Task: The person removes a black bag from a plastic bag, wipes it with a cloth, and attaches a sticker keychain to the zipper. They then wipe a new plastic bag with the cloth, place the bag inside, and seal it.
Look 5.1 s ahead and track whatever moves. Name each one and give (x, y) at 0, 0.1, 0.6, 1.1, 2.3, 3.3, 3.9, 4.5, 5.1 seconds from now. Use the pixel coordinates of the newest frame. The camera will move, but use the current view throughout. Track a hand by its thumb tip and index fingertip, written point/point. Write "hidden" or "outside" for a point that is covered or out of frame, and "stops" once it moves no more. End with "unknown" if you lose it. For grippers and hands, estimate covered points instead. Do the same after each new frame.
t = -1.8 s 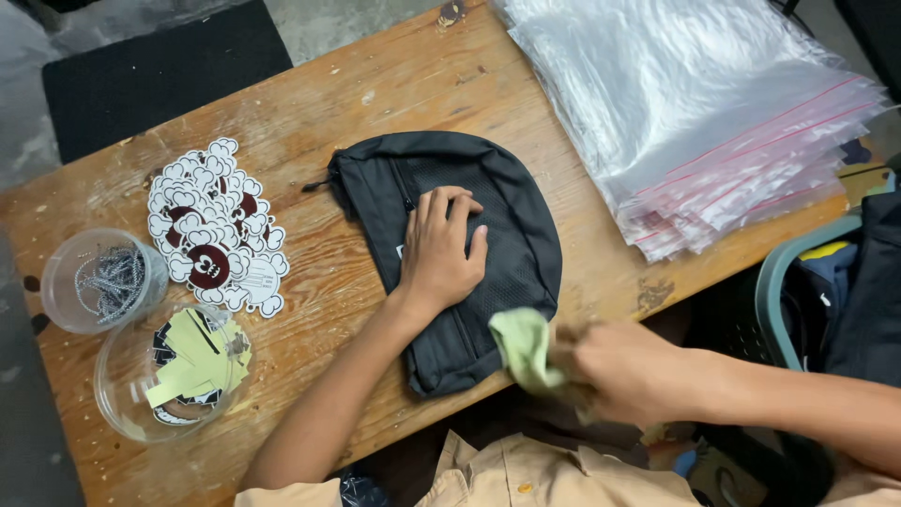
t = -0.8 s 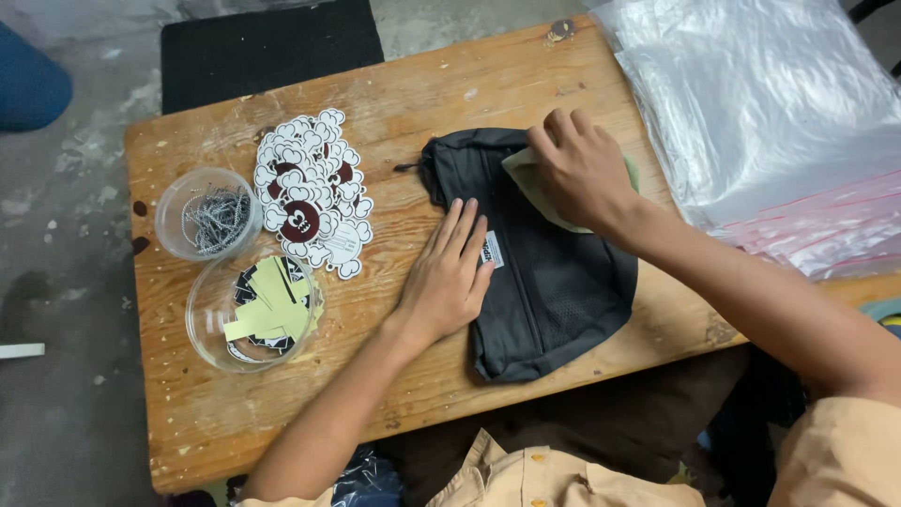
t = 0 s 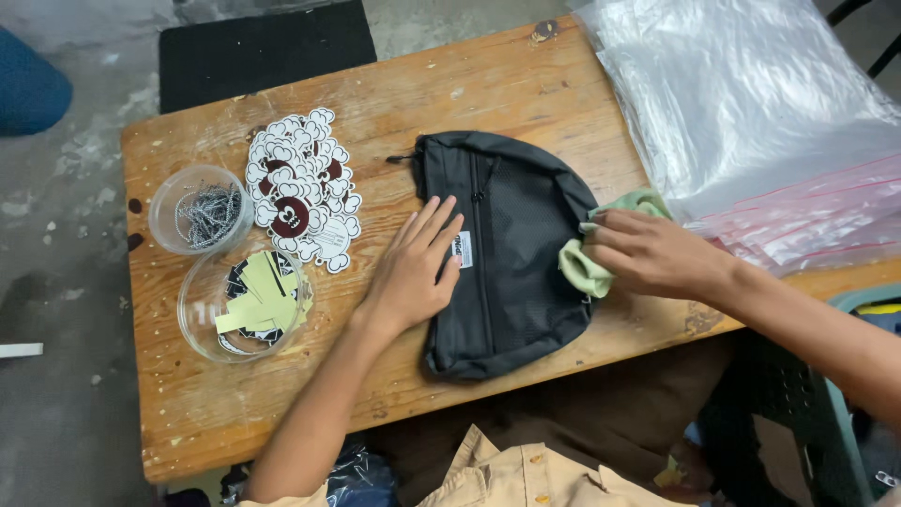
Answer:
black zippered bag: (504, 253) (511, 257) (513, 186) (505, 240) stops
green cloth: (605, 246) (610, 233) (649, 159) (528, 161) (447, 154) (492, 195) (518, 193) (504, 132) (594, 192)
left hand: (456, 259)/(463, 217) (438, 258)/(464, 232) (450, 208)/(448, 233) (461, 232)/(446, 190) (447, 234)/(444, 205) (440, 235)/(437, 213) (465, 237)/(454, 198) (469, 245)/(485, 209) (472, 250)/(503, 215)
right hand: (598, 262)/(586, 250) (612, 254)/(614, 227) (626, 124)/(640, 115) (555, 182)/(541, 157) (453, 166)/(432, 147) (459, 223)/(458, 212) (526, 205)/(523, 186) (503, 148)/(487, 134) (586, 190)/(580, 181)

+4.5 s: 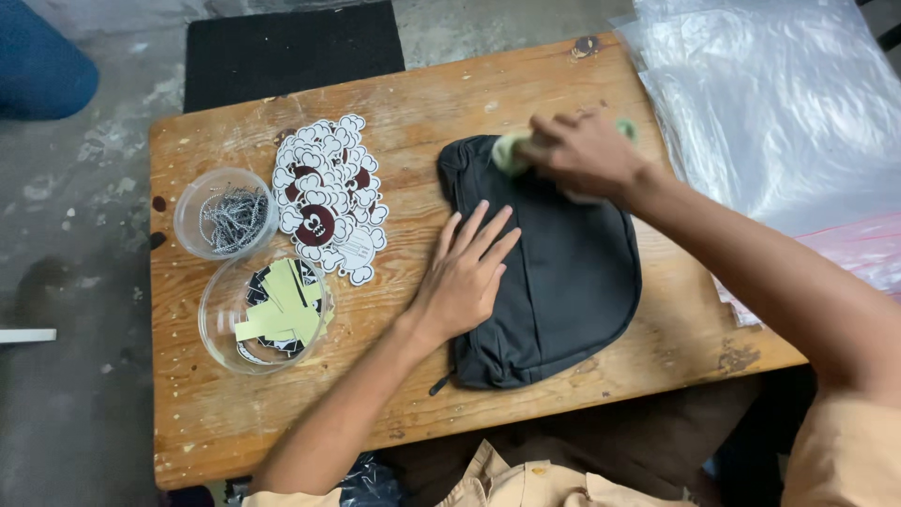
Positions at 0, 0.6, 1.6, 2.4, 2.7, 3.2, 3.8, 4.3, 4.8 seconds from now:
green cloth: (542, 151) (635, 217) (635, 312) (523, 352) (553, 192) (550, 169) (531, 280) (529, 310) (592, 318)
left hand: (501, 266)/(519, 230) (504, 272)/(538, 238) (505, 272)/(536, 236) (504, 274)/(517, 225) (504, 272)/(496, 220) (473, 248)/(481, 203) (481, 273)/(483, 208) (481, 259)/(484, 210) (533, 293)/(524, 225)
right hand: (539, 167)/(525, 151) (623, 214)/(616, 205) (626, 302)/(590, 281) (539, 366)/(523, 346) (551, 185)/(559, 176) (574, 197)/(563, 160) (539, 276)/(528, 261) (531, 349)/(523, 334) (593, 342)/(598, 325)

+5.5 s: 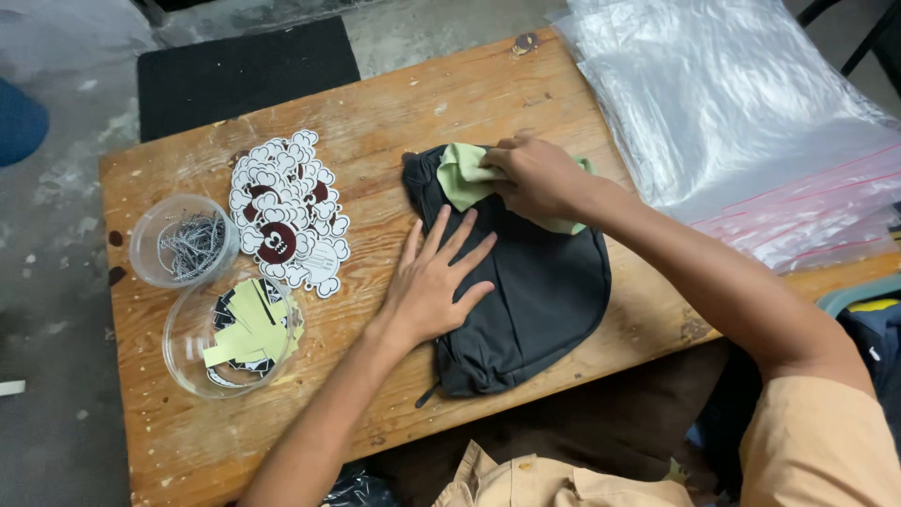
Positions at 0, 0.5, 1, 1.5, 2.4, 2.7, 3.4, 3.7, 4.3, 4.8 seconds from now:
black zippered bag: (510, 272) (510, 272) (510, 272) (510, 272) (512, 255) (591, 214) (506, 269) stops
green cloth: (490, 180) (574, 179) (528, 290) (705, 95) (734, 116) stops
left hand: (494, 285)/(498, 235) (495, 290)/(502, 238) (479, 277)/(481, 224) (467, 261)/(474, 224) (369, 255)/(388, 243) (396, 276)/(415, 263) (330, 353)/(332, 332) (150, 352)/(135, 323) (183, 313)/(177, 281) (198, 316)/(183, 285)
right hand: (495, 186)/(487, 171) (592, 169)/(592, 163) (543, 286)/(533, 275) (700, 109)/(764, 64) (470, 234)/(496, 243) (594, 177)/(585, 194) (517, 217)/(550, 206) (329, 274)/(339, 260) (190, 232)/(200, 227) (117, 173)/(142, 176)

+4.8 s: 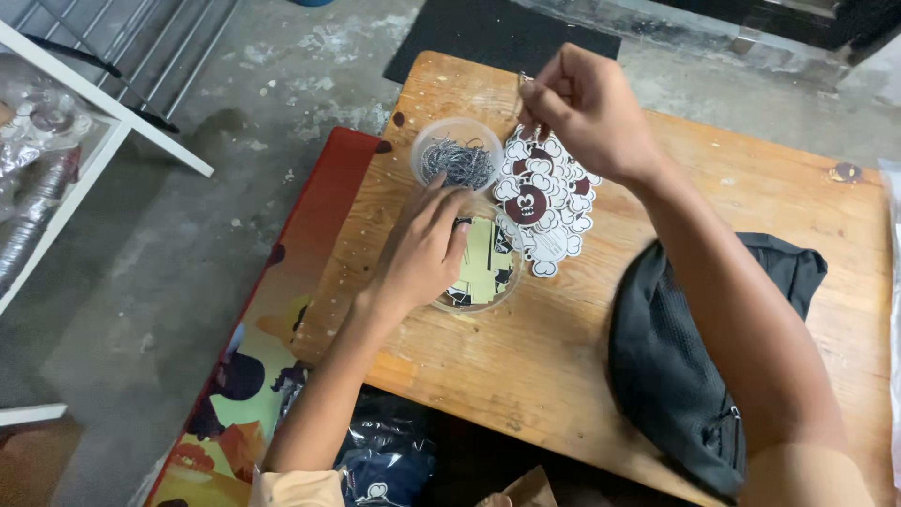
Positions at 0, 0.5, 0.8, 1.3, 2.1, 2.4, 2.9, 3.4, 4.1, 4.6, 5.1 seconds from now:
skull and crossbones sticker tag: (549, 246) (549, 246) (547, 254) (596, 311) (798, 383) (811, 423) (783, 418) (783, 420) (792, 417) (782, 408) (761, 414)
small metal keychain chain: (527, 93) hidden hidden hidden hidden (871, 405) (809, 418) (804, 420) (816, 409) (817, 415) (829, 446)
left hand: (464, 226)/(472, 194) (494, 223)/(504, 183) (534, 243)/(553, 210) (640, 291)/(669, 268) (794, 367)/(799, 373) (802, 409)/(794, 411) (787, 394)/(763, 408) (786, 395)/(766, 410) (796, 392)/(778, 403) (800, 379)/(802, 397) (768, 392)/(759, 392)
right hand: (522, 84)/(537, 98) (523, 226)/(567, 199) (522, 276)/(584, 232) (589, 281)/(616, 279) (848, 402)/(837, 382) (886, 416)/(879, 418) (833, 420)/(815, 415) (813, 424)/(800, 420) (837, 420)/(826, 400) (845, 419)/(840, 415) (870, 461)/(867, 454)

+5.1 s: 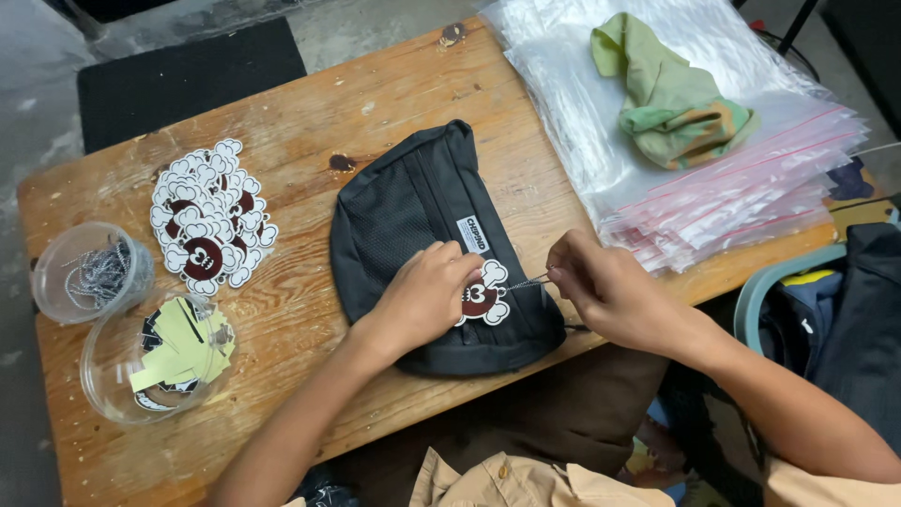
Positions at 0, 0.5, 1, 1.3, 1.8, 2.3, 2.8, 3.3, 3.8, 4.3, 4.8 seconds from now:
small metal keychain chain: (529, 283) (529, 290) (527, 279) (534, 284) (538, 281) (532, 295) (552, 296) (555, 300) (555, 304) (549, 292) hidden
left hand: (474, 272)/(479, 273) (517, 304)/(539, 259) (519, 282)/(539, 270) (532, 291)/(547, 261) (537, 282)/(545, 278) (534, 273)/(537, 275) (550, 291)/(551, 292) (551, 297)/(554, 298) (546, 298)/(555, 297) (544, 296)/(542, 299) (541, 301)/(546, 303)
right hand: (557, 273)/(555, 268) (544, 288)/(540, 284) (544, 284)/(535, 287) (547, 290)/(544, 282) (550, 283)/(551, 274) (553, 335)/(558, 323) (565, 342)/(571, 321) (566, 339)/(571, 334) (572, 336)/(570, 322) (581, 290)/(576, 299) (585, 287)/(571, 294)

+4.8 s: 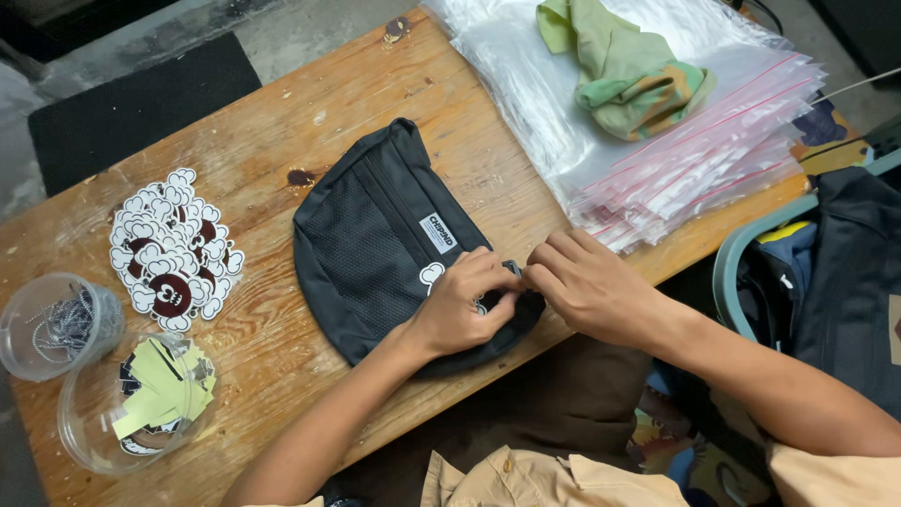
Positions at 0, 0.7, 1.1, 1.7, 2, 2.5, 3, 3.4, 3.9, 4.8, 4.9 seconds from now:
small metal keychain chain: hidden hidden hidden (498, 295) (500, 293) (504, 288) (508, 284) (515, 283) (518, 277) (513, 284) (512, 284)
left hand: (516, 293)/(521, 294) (524, 291)/(518, 303) (527, 286)/(523, 297) (452, 244)/(511, 242) (453, 244)/(502, 230) (454, 249)/(499, 232) (500, 292)/(502, 286) (505, 282)/(503, 284) stops
right hand: (557, 273)/(544, 282) (539, 302)/(546, 289) (536, 305)/(545, 305) (522, 281)/(526, 289) (490, 303)/(495, 298) (476, 297)/(474, 295) (518, 283)/(512, 280) (531, 287)/(509, 280) (528, 273)/(529, 249) (515, 281)/(508, 273) (516, 283)/(506, 276)

